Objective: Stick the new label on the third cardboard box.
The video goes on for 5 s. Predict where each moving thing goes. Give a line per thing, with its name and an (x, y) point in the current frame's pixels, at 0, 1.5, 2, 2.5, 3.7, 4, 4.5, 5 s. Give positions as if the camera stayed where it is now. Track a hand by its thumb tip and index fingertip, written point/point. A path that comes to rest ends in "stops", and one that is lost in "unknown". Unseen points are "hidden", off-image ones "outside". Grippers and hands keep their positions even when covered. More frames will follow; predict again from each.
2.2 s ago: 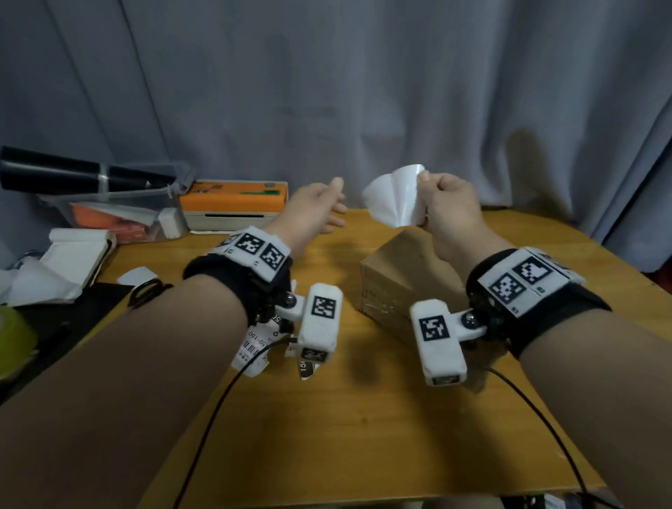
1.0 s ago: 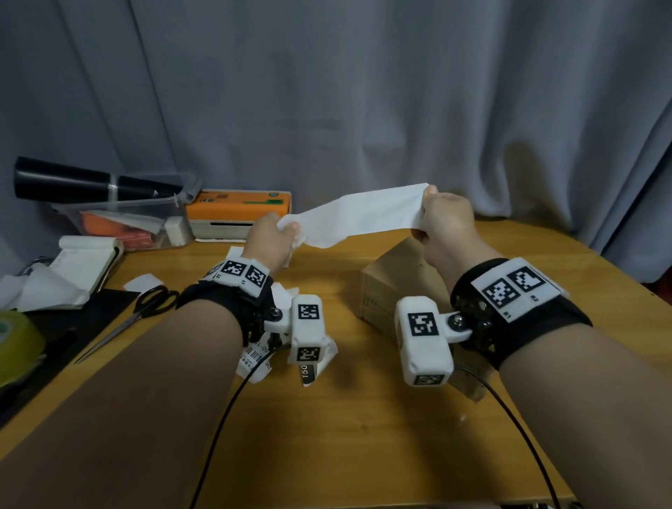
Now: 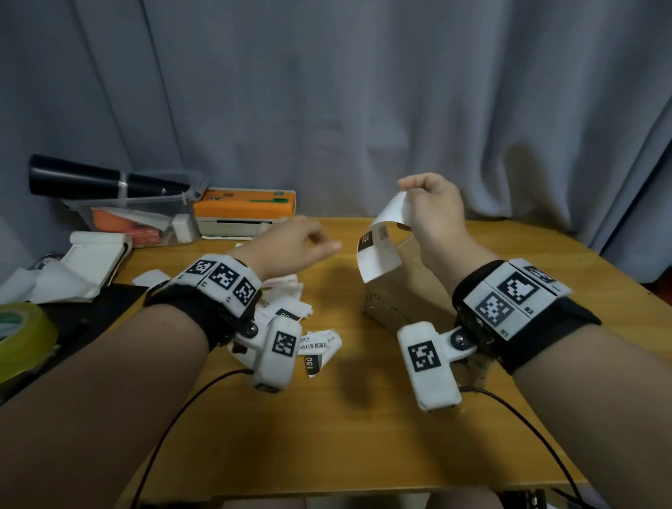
white shipping label: (380, 235) (476, 201) (421, 221) (409, 240) (406, 248) (405, 247) (408, 249) (408, 256)
brown cardboard box: (414, 294) (448, 296) (412, 292) stops
left hand: (347, 243)/(332, 245) (451, 284)/(413, 249) (381, 242)/(376, 229) (387, 237)/(384, 225) (383, 248)/(380, 238) (384, 248)/(378, 242) (404, 252)/(415, 243) (412, 273)/(428, 263)
right hand: (417, 198)/(399, 184) (488, 200)/(492, 203) (438, 218)/(438, 219) (422, 233)/(423, 234) (418, 243)/(425, 245) (416, 244)/(423, 245) (422, 246)/(426, 252) (438, 257)/(434, 262)

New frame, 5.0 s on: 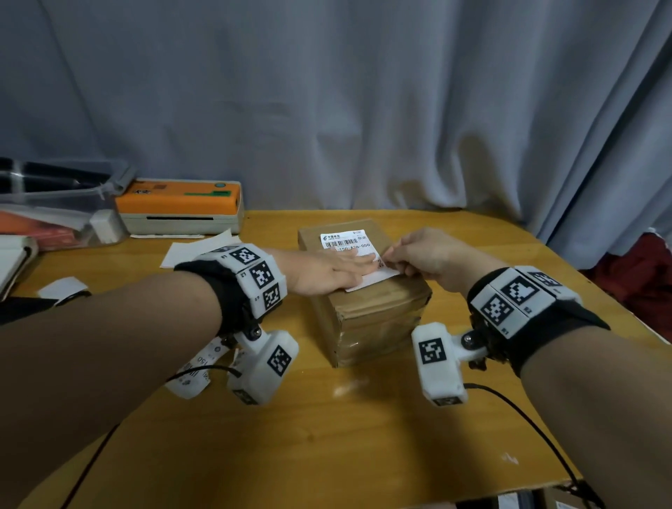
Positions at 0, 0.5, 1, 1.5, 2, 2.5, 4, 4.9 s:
white shipping label: (356, 257) (351, 263) (350, 263) (350, 263) (343, 272) (338, 260) stops
brown cardboard box: (365, 293) (365, 293) (365, 293) (365, 293) (348, 306) (338, 295) stops
left hand: (359, 276)/(377, 264) (386, 317)/(390, 290) (352, 288)/(339, 255) (353, 290)/(342, 259) (336, 272)/(333, 246) (341, 280)/(332, 263) (325, 284)/(324, 240) (322, 255)/(304, 269)
right hand: (387, 257)/(383, 263) (408, 262)/(384, 265) (360, 297)/(356, 270) (371, 289)/(362, 274) (356, 290)/(362, 295) (352, 272)/(346, 265) (336, 280)/(351, 240) (368, 268)/(401, 276)

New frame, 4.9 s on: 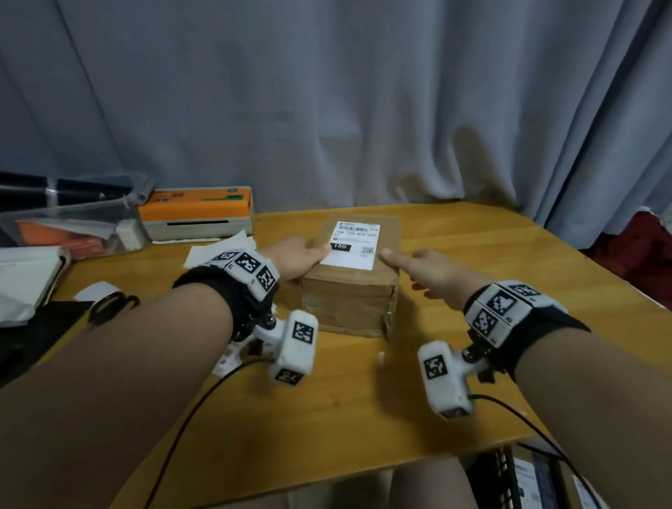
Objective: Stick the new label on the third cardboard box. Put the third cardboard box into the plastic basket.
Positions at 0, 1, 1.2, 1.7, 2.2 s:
white shipping label: (352, 245) outside outside outside outside
brown cardboard box: (354, 276) outside outside outside outside
left hand: (336, 242)/(318, 258) (661, 329)/(638, 324) outside outside outside
right hand: (378, 250)/(409, 259) outside outside outside outside

